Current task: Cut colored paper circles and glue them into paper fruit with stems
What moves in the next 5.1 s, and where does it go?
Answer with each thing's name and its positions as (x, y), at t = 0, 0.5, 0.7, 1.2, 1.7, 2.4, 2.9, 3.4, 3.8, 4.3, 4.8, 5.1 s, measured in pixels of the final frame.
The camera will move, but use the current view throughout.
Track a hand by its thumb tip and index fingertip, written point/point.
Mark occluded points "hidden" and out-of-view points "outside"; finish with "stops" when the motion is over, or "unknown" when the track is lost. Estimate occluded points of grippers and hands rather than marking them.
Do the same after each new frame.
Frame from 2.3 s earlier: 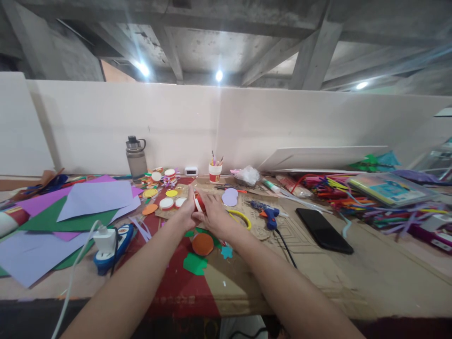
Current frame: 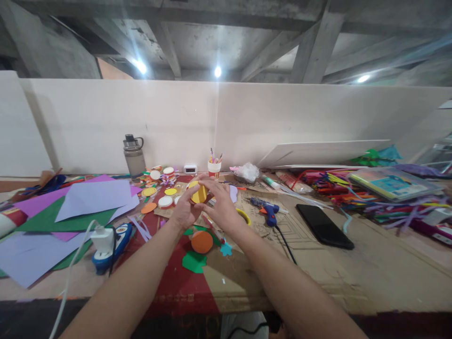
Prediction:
yellow-topped round paper cup piece: (198, 193) (200, 189) (200, 188) (201, 185) (203, 190) (200, 181) (205, 184) (206, 183) (206, 184) (208, 185) (208, 184) (212, 183)
left hand: (197, 181)/(204, 172) (199, 186)/(202, 175) (198, 186)/(199, 177) (201, 186)/(193, 177) (198, 178)/(211, 182) (200, 185)/(203, 170) (208, 196)/(208, 172) (210, 197)/(209, 173) (209, 198)/(208, 174) (210, 199)/(211, 174) (211, 199)/(211, 172) (214, 201)/(213, 172)
right hand: (199, 201)/(198, 182) (196, 200)/(203, 178) (200, 198)/(206, 175) (211, 192)/(215, 174) (210, 200)/(203, 176) (208, 185)/(209, 176) (209, 184)/(206, 181) (206, 188)/(206, 181) (207, 188)/(207, 182) (206, 188)/(207, 183) (207, 189)/(209, 180) (206, 189)/(214, 176)

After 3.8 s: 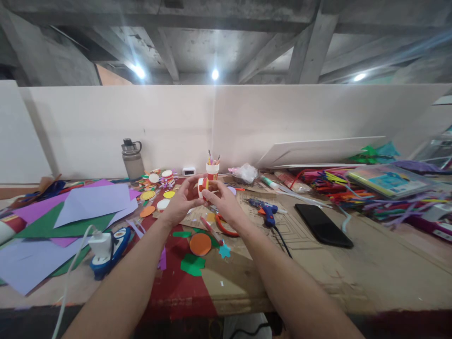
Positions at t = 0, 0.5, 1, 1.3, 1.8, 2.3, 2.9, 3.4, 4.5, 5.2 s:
left hand: (206, 201)/(204, 177) (207, 202)/(207, 176) (207, 202)/(207, 174) (210, 204)/(209, 175) (200, 187)/(205, 178) (197, 184)/(202, 181) (197, 182)/(197, 185) (198, 183)/(199, 183) (198, 188)/(195, 183) (198, 193)/(198, 187)
right hand: (203, 191)/(204, 185) (202, 190)/(204, 186) (203, 191)/(206, 183) (203, 191)/(211, 179) (207, 187)/(207, 180) (201, 196)/(209, 179) (209, 187)/(204, 179) (206, 189)/(206, 178) (208, 190)/(210, 182) (211, 186)/(208, 180)

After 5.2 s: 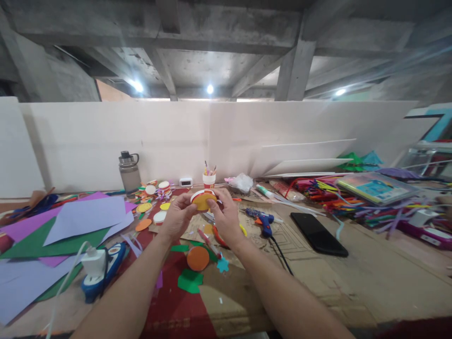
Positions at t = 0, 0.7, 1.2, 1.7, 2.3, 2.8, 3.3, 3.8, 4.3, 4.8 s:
yellow-topped round paper cup piece: (204, 200) (205, 205) (205, 205) (206, 204) (202, 204) (196, 207) (192, 207) (180, 204) (187, 209) (189, 211)
left hand: (196, 205)/(196, 199) (198, 199)/(205, 199) (197, 198)/(206, 196) (200, 205)/(205, 194) (204, 207)/(204, 196) (198, 204)/(196, 200) (194, 206)/(193, 201) (180, 200)/(177, 201) (189, 205)/(185, 205) (193, 207)/(189, 203)
right hand: (209, 198)/(206, 192) (209, 199)/(209, 193) (209, 199)/(209, 197) (208, 199)/(208, 194) (205, 203)/(208, 195) (208, 203)/(210, 197) (209, 207)/(209, 200) (208, 212)/(208, 206) (206, 217)/(205, 215) (202, 212)/(201, 214)

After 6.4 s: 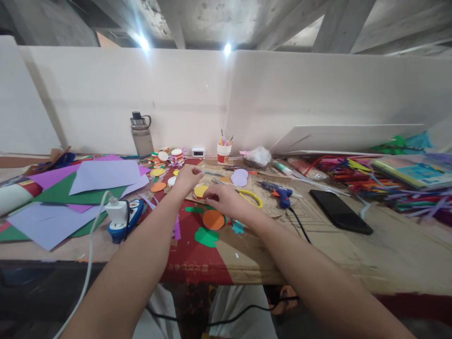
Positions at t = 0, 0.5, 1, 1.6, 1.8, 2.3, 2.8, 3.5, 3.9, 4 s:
green paper stem strip: hidden hidden (199, 203) (211, 185) (215, 180) (199, 164) (201, 165) stops
green paper stem strip: (193, 210) (193, 210) (193, 210) (193, 210) (193, 210) (193, 210) (193, 210) (190, 211) (216, 177) (219, 173)
left hand: (204, 175)/(203, 175) (201, 161)/(201, 162) (200, 160)/(200, 161) (217, 170)/(213, 180) (215, 163)/(213, 178) (200, 156)/(197, 160) (204, 158)/(200, 161) (208, 159)/(203, 162) stops
right hand: (207, 201)/(205, 204) (199, 211)/(194, 207) (202, 200)/(201, 203) (212, 185)/(215, 190) (216, 180)/(218, 186) (202, 200)/(201, 199) (197, 210)/(195, 208) (196, 211)/(193, 207) (215, 180)/(217, 184) (218, 177)/(219, 181)

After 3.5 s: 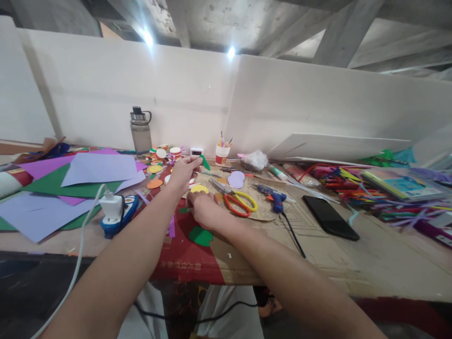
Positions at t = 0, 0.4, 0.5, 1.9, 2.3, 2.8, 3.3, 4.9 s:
orange paper circle: (208, 220) (208, 220) (208, 220) (208, 220) (208, 220) (212, 217) (223, 178) (208, 177)
green paper stem strip: (206, 163) (202, 162) (203, 164) (202, 187) (200, 191) stops
green paper stem strip: (185, 210) (214, 177) (217, 174) (214, 188) (212, 195) (209, 204) (206, 215) (206, 215)
blue hot glue gun: (275, 197) (275, 197) (275, 197) (275, 197) (275, 197) (275, 197) (275, 197) (283, 184)
left hand: (206, 158)/(202, 161) (205, 160)/(202, 159) (206, 162)/(203, 159) (201, 185)/(201, 183) (198, 183)/(197, 184) (208, 173)/(205, 176) (226, 180)/(225, 180) (211, 180)/(212, 175)
right hand: (192, 210)/(189, 206) (212, 180)/(214, 184) (215, 177)/(217, 181) (217, 192)/(216, 188) (210, 205)/(209, 196) (214, 221)/(208, 210) (222, 172)/(224, 177) (278, 187)/(280, 189)

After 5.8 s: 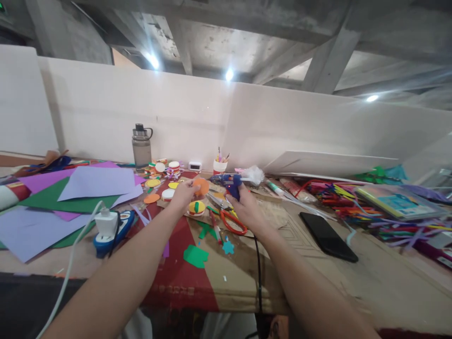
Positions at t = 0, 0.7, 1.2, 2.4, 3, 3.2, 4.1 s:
blue hot glue gun: (231, 182) (231, 184) (230, 184) (231, 184) (240, 181) (244, 187) hidden
right hand: (228, 193)/(227, 182) (228, 195)/(226, 184) (228, 196)/(227, 184) (229, 195)/(228, 184) (234, 191)/(235, 187) (239, 195)/(241, 193) unknown

